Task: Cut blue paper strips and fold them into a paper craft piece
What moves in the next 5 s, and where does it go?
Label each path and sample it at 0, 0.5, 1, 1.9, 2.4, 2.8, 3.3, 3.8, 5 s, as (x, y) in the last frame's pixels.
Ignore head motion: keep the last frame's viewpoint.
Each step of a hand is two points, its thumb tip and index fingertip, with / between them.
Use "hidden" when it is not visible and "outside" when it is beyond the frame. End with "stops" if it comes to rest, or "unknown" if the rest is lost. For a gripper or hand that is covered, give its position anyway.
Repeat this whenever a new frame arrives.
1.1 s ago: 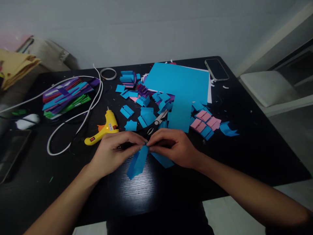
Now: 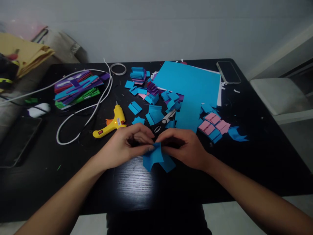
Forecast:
folded blue paper strip with flared ends: (156, 153) (156, 155) (157, 157) (157, 160) (157, 161) (157, 162) (156, 151) (156, 147) (157, 134)
left hand: (154, 147)/(153, 139) (153, 146)/(153, 141) (154, 150)/(154, 150) (153, 156)/(153, 157) (153, 156)/(154, 158) (154, 155)/(154, 158) (146, 151)/(153, 146) (150, 144)/(150, 141) (152, 130)/(150, 134)
right hand: (158, 149)/(156, 143) (159, 149)/(156, 143) (158, 151)/(156, 145) (155, 157)/(153, 150) (156, 158)/(152, 150) (156, 159)/(153, 152) (158, 151)/(163, 142) (158, 147)/(161, 139) (159, 134)/(160, 137)

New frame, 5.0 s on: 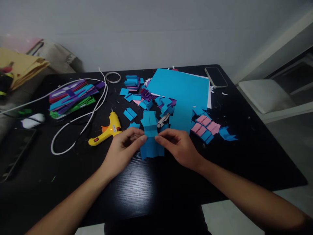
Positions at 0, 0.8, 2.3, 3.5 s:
folded blue paper strip with flared ends: (151, 138) (142, 136) (154, 139) (152, 138)
left hand: (146, 135)/(145, 139) (147, 139)/(140, 144) (149, 141)/(147, 146) (150, 141)/(147, 147)

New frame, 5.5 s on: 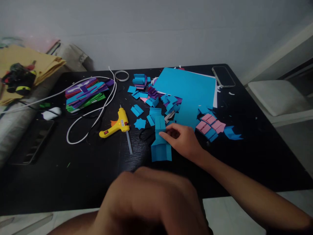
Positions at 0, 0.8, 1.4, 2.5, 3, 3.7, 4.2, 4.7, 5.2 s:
folded blue paper strip with flared ends: (160, 138) (162, 130) (162, 130) (160, 137) (157, 135) stops
right hand: (159, 133)/(165, 135) (153, 159)/(153, 145) (200, 125)/(202, 151) (162, 135)/(164, 135) (160, 133)/(168, 130) (159, 139)/(161, 133) (160, 137)/(160, 133) (160, 135)/(162, 131) (159, 138)/(160, 132)

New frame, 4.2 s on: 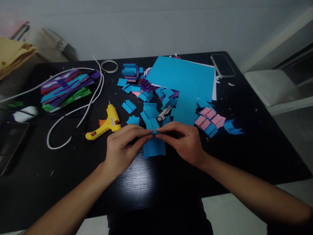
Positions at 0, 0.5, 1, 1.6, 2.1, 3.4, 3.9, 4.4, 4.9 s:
folded blue paper strip with flared ends: (153, 133) (154, 131) (153, 133) (154, 137) (149, 131) (155, 133) (155, 130) (152, 137) (151, 154)
left hand: (150, 137)/(154, 133) (148, 136)/(154, 134) (149, 133)/(146, 124) (145, 129)/(137, 114) (141, 130)/(136, 126) (150, 141)/(153, 134) (149, 139)/(152, 131) (148, 144)/(148, 135) (145, 148)/(162, 141)
right hand: (156, 137)/(156, 131) (156, 134)/(158, 130) (155, 138)/(156, 130) (156, 135)/(158, 128) (162, 132)/(161, 123) (161, 130)/(163, 124) (160, 132)/(158, 121) (161, 133)/(155, 126) (156, 142)/(153, 134)

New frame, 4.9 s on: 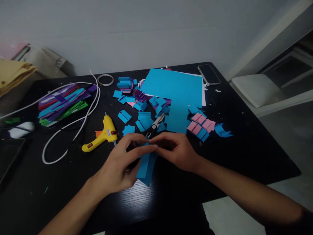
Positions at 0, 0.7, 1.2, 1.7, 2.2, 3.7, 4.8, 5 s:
folded blue paper strip with flared ends: (146, 162) (149, 156) (150, 156) (151, 158) (152, 161) (152, 158) (146, 169) (147, 170)
left hand: (141, 156)/(156, 148) (141, 153)/(148, 146) (143, 153)/(147, 146) (143, 154)/(149, 148) (144, 155)/(150, 150) (142, 157)/(145, 153) (144, 160)/(146, 158) (147, 161)/(148, 157)
right hand: (151, 150)/(148, 142) (150, 148)/(148, 143) (148, 146)/(148, 145) (149, 148)/(148, 146) (150, 152)/(151, 149) (156, 156)/(155, 154) (152, 159)/(147, 162) (152, 159)/(147, 161)

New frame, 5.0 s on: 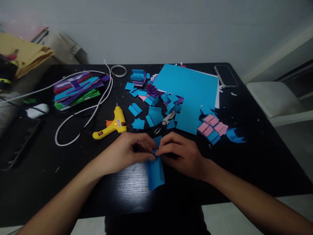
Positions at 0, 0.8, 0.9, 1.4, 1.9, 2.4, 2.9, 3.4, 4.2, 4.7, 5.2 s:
folded blue paper strip with flared ends: (155, 164) (150, 160) (150, 160) (150, 161) (154, 163) (155, 162) (157, 164) (155, 169) (154, 163) (159, 151) (158, 145)
left hand: (155, 156)/(156, 152) (153, 149)/(153, 152) (153, 149)/(153, 152) (153, 151)/(153, 153) (155, 154)/(155, 155) (155, 152)/(156, 154) (154, 155)/(154, 156) (153, 158)/(154, 161) (153, 154)/(153, 159) (144, 156)/(158, 147) (152, 148)/(149, 146)
right hand: (161, 154)/(156, 156) (159, 157)/(157, 150) (159, 157)/(157, 150) (159, 155)/(158, 149) (160, 156)/(155, 153) (160, 154)/(157, 150) (160, 155)/(156, 151) (159, 158)/(153, 156) (159, 157)/(154, 154) (161, 152)/(162, 146) (160, 149)/(164, 141)

